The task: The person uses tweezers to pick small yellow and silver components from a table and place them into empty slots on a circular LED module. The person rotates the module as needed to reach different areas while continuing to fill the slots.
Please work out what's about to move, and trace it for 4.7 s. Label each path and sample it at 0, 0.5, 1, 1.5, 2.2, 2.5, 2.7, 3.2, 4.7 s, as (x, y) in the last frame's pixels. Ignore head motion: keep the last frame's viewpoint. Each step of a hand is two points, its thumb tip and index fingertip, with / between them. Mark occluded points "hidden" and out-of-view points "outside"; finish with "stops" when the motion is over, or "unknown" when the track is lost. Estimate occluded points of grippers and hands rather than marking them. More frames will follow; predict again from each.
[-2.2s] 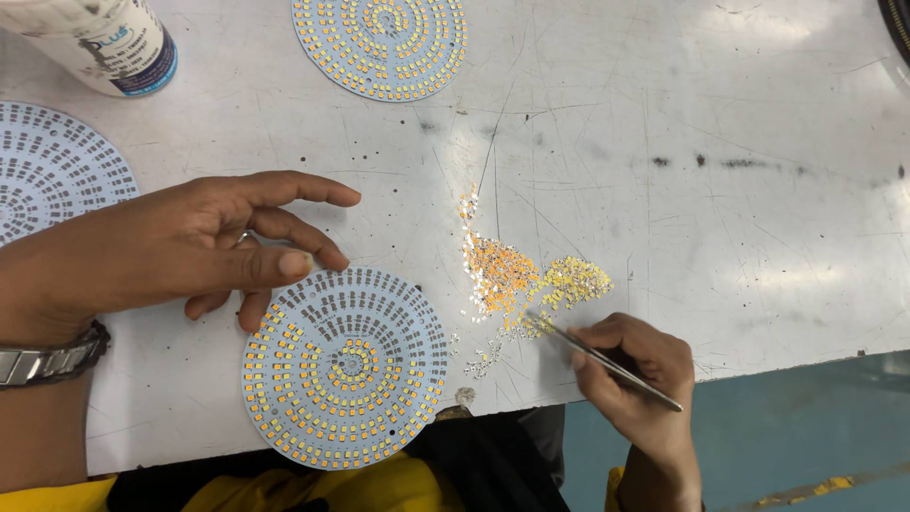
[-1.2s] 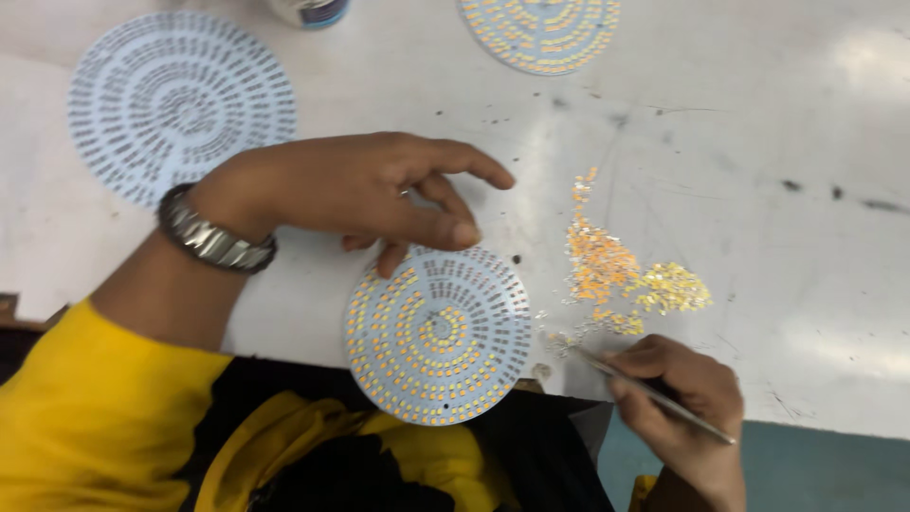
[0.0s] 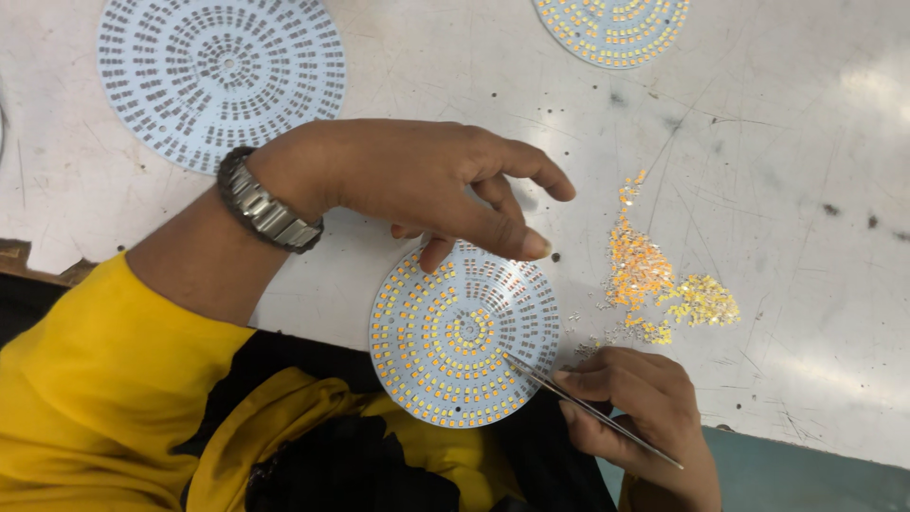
metal tweezers: (594, 412) (679, 401) (670, 400) (678, 401) (601, 403) (602, 398) (599, 398) (710, 379) (622, 413)
partly filled circular LED board: (465, 331) (444, 340) (441, 339) (439, 340) (460, 335) (462, 335) (461, 334) (450, 339) (443, 333)
left hand: (533, 259)/(558, 192) (515, 277)/(527, 210) (503, 277)/(524, 210) (493, 276)/(520, 210) (525, 261)/(552, 198) (530, 264)/(558, 194) (527, 264)/(551, 195) (517, 275)/(537, 208) (487, 254)/(528, 193)
right hand: (563, 408)/(569, 382) (651, 378)/(663, 374) (638, 382)/(654, 371) (652, 379)/(662, 372) (569, 400)/(574, 378) (569, 397)/(576, 372) (566, 397)/(569, 370) (689, 350)/(691, 341) (596, 402)/(609, 386)

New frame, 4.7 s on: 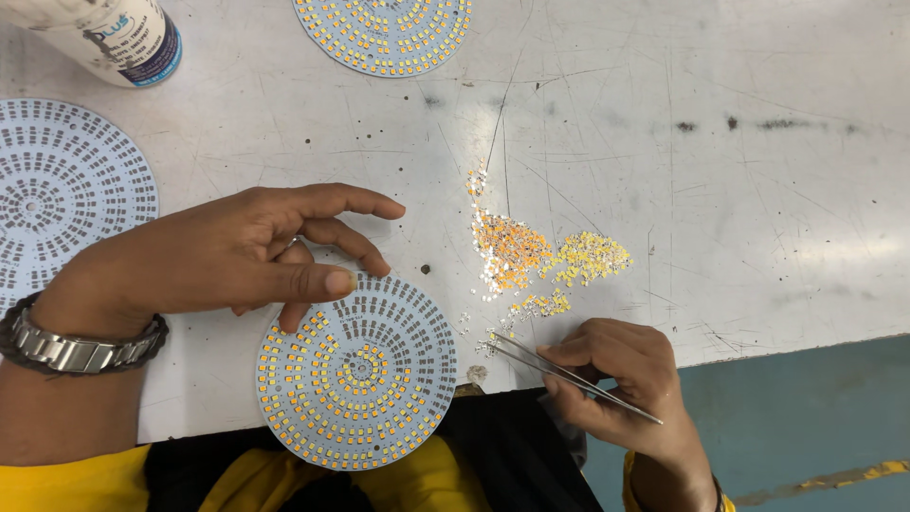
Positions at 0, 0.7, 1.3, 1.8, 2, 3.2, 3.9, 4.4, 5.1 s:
metal tweezers: (576, 380) (579, 379) (533, 364) (613, 351) (645, 372) (594, 376) (547, 386) (545, 395) (599, 361)
partly filled circular LED board: (357, 371) (363, 367) (380, 359) (373, 366) (364, 370) (361, 368) (374, 361) (370, 365) (356, 374)
left hand: (363, 284)/(407, 207) (360, 281)/(412, 202) (394, 273)/(425, 193) (382, 274)/(425, 202) (380, 279)/(418, 203) (361, 279)/(408, 199) (383, 269)/(420, 192) (381, 269)/(418, 199) (361, 285)/(405, 212)
right hand: (550, 377)/(555, 358) (545, 370)/(553, 352) (505, 374)/(500, 348) (578, 346)/(581, 328) (611, 362)/(615, 349) (563, 373)/(570, 353) (518, 389)/(518, 367) (519, 399)/(520, 374) (567, 349)/(576, 336)

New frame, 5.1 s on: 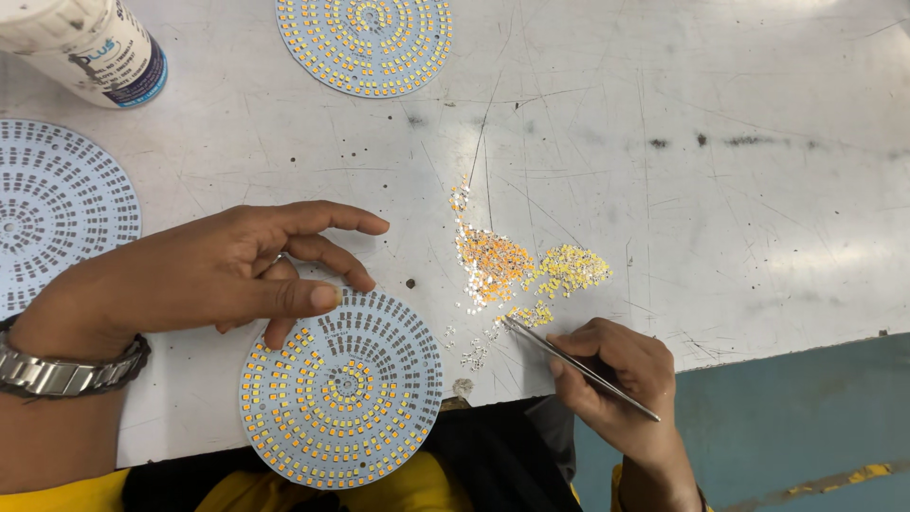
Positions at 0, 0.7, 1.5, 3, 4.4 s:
metal tweezers: (583, 370) (550, 434) (526, 452) (588, 393) (667, 312)
partly filled circular LED board: (341, 388) (352, 376) (359, 366) (331, 386) (340, 364)
left hand: (347, 298)/(390, 226) (352, 284)/(392, 210) (366, 274)/(400, 204) (322, 300)/(367, 230) (353, 287)/(366, 225)
right hand: (552, 358)/(560, 346) (515, 428)/(528, 411) (496, 436)/(509, 428) (559, 380)/(573, 366) (688, 320)/(673, 331)

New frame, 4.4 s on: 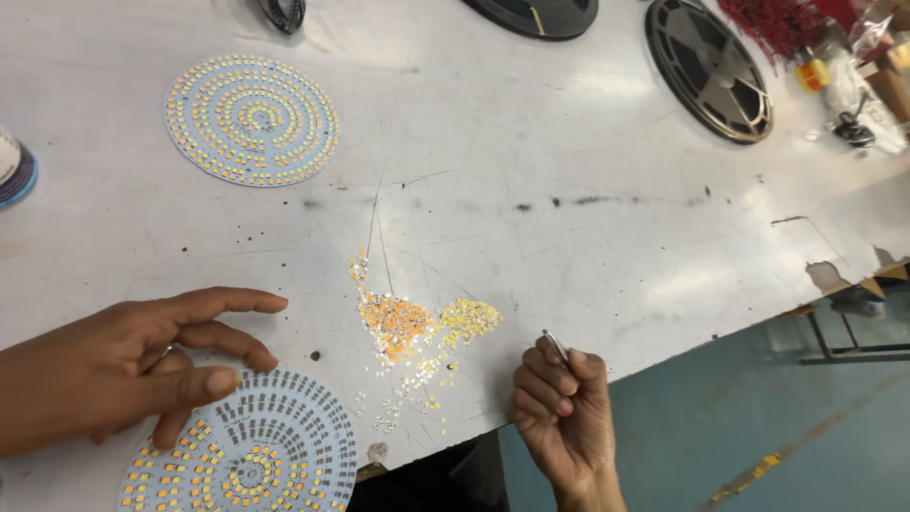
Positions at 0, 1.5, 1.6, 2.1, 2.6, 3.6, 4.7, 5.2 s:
metal tweezers: (557, 348) (522, 457) (542, 446) (528, 454) (533, 449) (463, 478) (534, 446) (535, 443)
left hand: (256, 372)/(269, 305) (269, 365)/(299, 286) (274, 368)/(293, 288) (261, 371)/(287, 291) (260, 372)/(292, 289) (260, 362)/(300, 284) (262, 368)/(288, 287) (256, 366)/(292, 283)
right hand: (574, 353)/(564, 365) (495, 437)/(501, 429) (515, 430)/(522, 419) (504, 450)/(515, 436) (511, 439)/(517, 427) (435, 478)/(441, 458) (510, 449)/(517, 429) (507, 438)/(511, 420)

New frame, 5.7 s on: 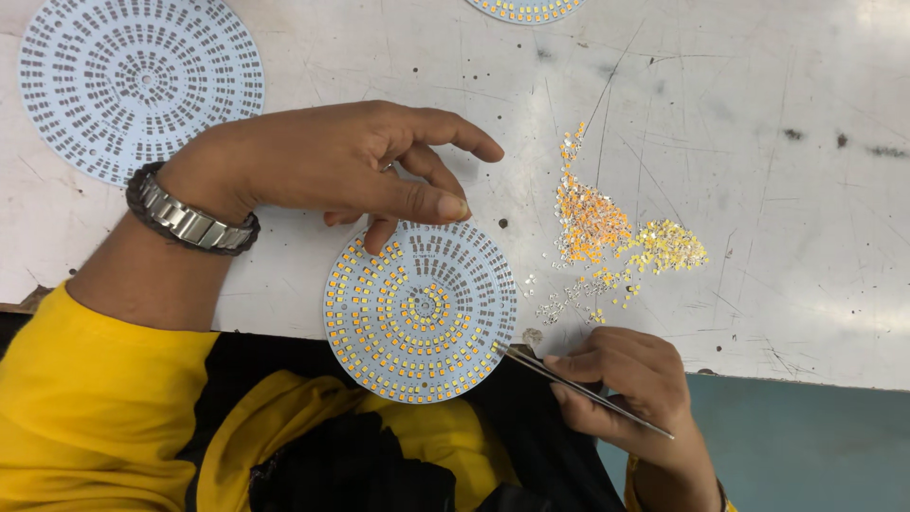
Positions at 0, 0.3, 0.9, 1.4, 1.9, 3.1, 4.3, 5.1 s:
metal tweezers: (587, 393) (586, 396) (674, 380) (686, 378) (591, 368) (675, 387) (666, 377) (582, 361)
partly filled circular LED board: (419, 309) (419, 312) (398, 319) (411, 317) (425, 314) (398, 329) (399, 326) (424, 315)
left hand: (459, 217)/(493, 155) (461, 221)/(494, 155) (433, 236)/(466, 169) (453, 235)/(485, 165) (464, 229)/(503, 160) (438, 266)/(475, 194) (447, 264)/(478, 191) (471, 240)/(511, 168)
right hand: (550, 388)/(560, 364) (555, 393)/(563, 369) (645, 363)/(661, 356) (655, 362)/(665, 348) (561, 368)/(562, 344) (646, 372)/(656, 359) (637, 364)/(650, 349) (551, 364)/(550, 338)

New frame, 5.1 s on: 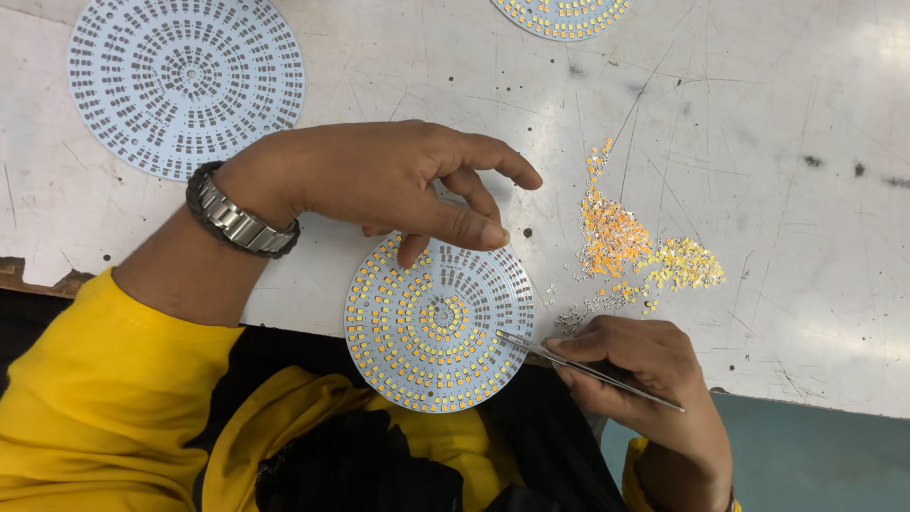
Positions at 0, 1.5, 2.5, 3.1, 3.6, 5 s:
metal tweezers: (591, 373) (653, 380) (655, 369) (645, 372) (573, 431) (648, 381)
partly filled circular LED board: (439, 319) (418, 327) (416, 328) (417, 328) (431, 323) (410, 332)
left hand: (492, 247)/(532, 178) (466, 257)/(494, 187) (455, 252)/(499, 189) (451, 253)/(496, 187) (472, 238)/(516, 173) (452, 258)/(490, 192)
right hand: (561, 374)/(560, 348) (627, 369)/(635, 353) (627, 355)/(640, 339) (617, 360)/(632, 347) (543, 419)/(558, 399) (623, 361)/(638, 354)

